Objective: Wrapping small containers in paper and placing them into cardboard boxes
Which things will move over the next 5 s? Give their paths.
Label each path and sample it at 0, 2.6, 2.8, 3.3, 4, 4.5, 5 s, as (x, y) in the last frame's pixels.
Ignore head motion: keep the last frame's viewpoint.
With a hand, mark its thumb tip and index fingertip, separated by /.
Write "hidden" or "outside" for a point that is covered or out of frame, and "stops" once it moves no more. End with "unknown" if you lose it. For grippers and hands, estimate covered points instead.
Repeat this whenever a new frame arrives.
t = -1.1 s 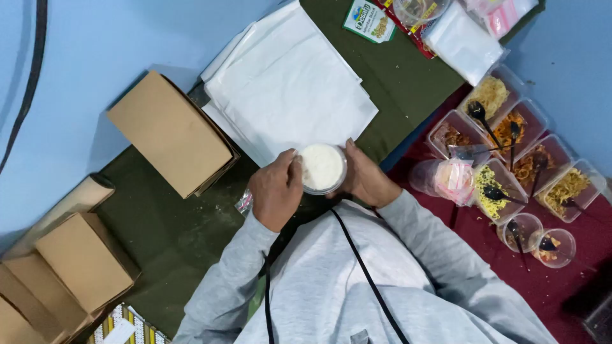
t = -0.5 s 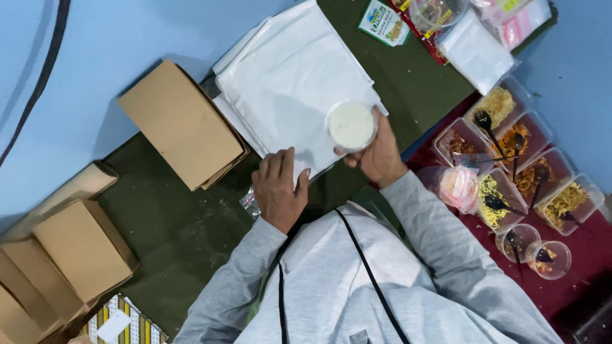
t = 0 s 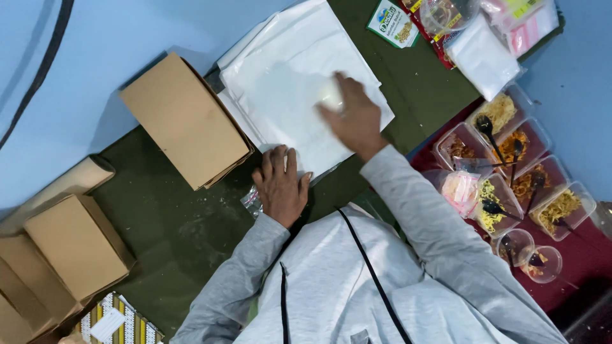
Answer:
left hand: (310, 171)/(292, 149) (340, 158)/(331, 145) (337, 160)/(329, 147) stops

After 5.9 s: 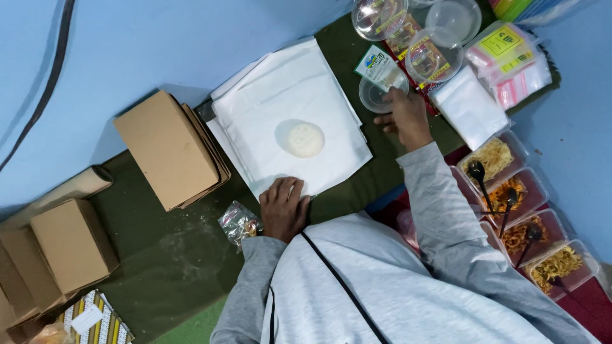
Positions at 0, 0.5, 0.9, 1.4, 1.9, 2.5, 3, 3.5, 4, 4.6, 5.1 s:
left hand: (310, 196)/(302, 180) (310, 196)/(303, 180) (311, 196)/(303, 180) (326, 199)/(304, 177) (296, 177)/(294, 173) (282, 159)/(272, 155) (268, 152)/(267, 152) (263, 146)/(265, 153) (261, 145)/(265, 152) stops
right hand: (387, 91)/(386, 99) (405, 103)/(415, 105) (365, 151)/(371, 150) (355, 143)/(356, 133) (347, 143)/(358, 116) (329, 132)/(325, 129) (327, 123)/(323, 120) (327, 121)/(325, 123) (308, 135)/(305, 113) (304, 132)/(299, 124) (302, 129)/(302, 126)

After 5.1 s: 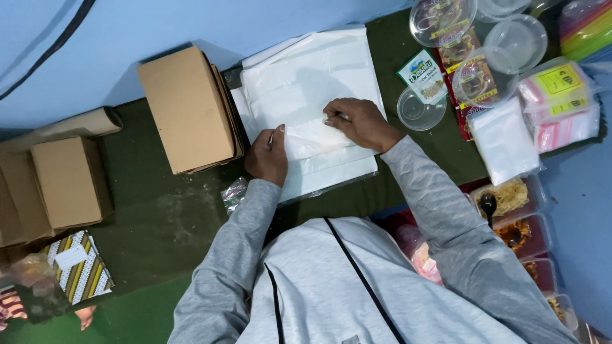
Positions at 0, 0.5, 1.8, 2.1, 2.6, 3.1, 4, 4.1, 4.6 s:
white wrapping paper sheet: (312, 105) (310, 107) (309, 112) (309, 113) (305, 119) (306, 130) (311, 143) stops
left hand: (278, 126)/(281, 136) (304, 164)/(286, 148) (339, 164)/(333, 141) (339, 164)/(332, 141) (339, 165)/(333, 140) (340, 165)/(332, 139) (333, 162)/(315, 135) (334, 161)/(316, 136) (333, 159)/(321, 139)
right hand: (328, 121)/(328, 118) (328, 121)/(328, 118) (341, 89)/(340, 66) (344, 92)/(341, 83) (319, 98)/(318, 87) (321, 119)/(318, 117) (329, 142)/(324, 141) stops

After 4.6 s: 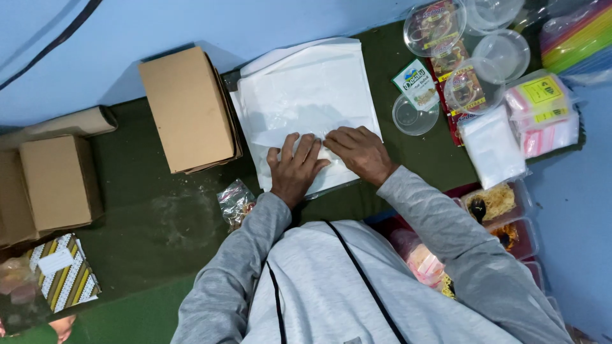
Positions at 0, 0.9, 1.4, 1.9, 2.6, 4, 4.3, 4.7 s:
left hand: (331, 160)/(319, 140) (325, 157)/(320, 147) (287, 141)/(298, 131) (295, 142)/(300, 139) (304, 145)/(306, 145) (322, 152)/(316, 139) (321, 155)/(317, 143) (309, 168)/(299, 157)
right hand: (331, 144)/(322, 140) (324, 154)/(322, 145) (323, 153)/(317, 140) stops

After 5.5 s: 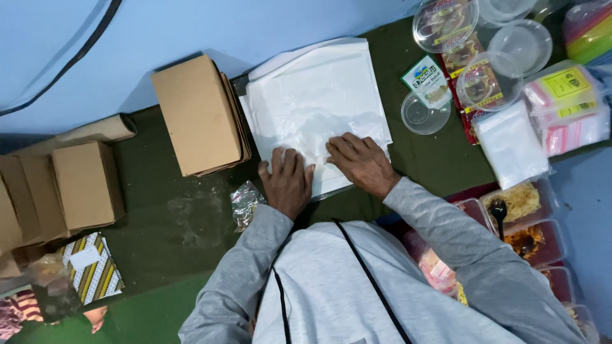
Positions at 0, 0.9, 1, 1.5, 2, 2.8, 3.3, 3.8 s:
white wrapping paper sheet: (316, 151) (317, 143) (319, 141) (324, 140) stops
left hand: (314, 165)/(300, 155) (343, 166)/(334, 142) (345, 170)/(337, 144) (346, 173)/(339, 147) stops
right hand: (325, 155)/(324, 147) (330, 157)/(333, 152) (334, 159)/(332, 152) (351, 153)/(351, 141) (357, 148)/(359, 137) (361, 144)/(349, 133) (362, 165)/(351, 148) (363, 134)/(365, 114)

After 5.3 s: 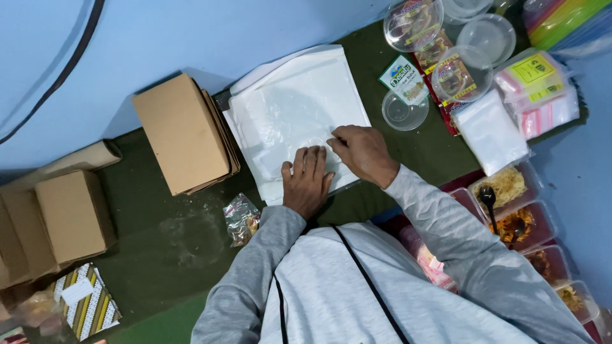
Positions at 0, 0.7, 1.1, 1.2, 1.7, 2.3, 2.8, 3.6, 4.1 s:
left hand: (335, 173)/(325, 148) (326, 175)/(315, 157) (332, 176)/(328, 163) (331, 176)/(326, 163) (332, 176)/(323, 162) (330, 175)/(321, 161) (329, 172)/(320, 153) (332, 174)/(323, 159) (332, 174)/(323, 159)
right hand: (330, 141)/(332, 135) (326, 142)/(317, 139) (324, 143)/(314, 138) (324, 143)/(313, 139) (343, 147)/(335, 134) (314, 139)/(305, 128) (309, 136)/(308, 132) (302, 121)/(305, 121) (329, 134)/(337, 125)

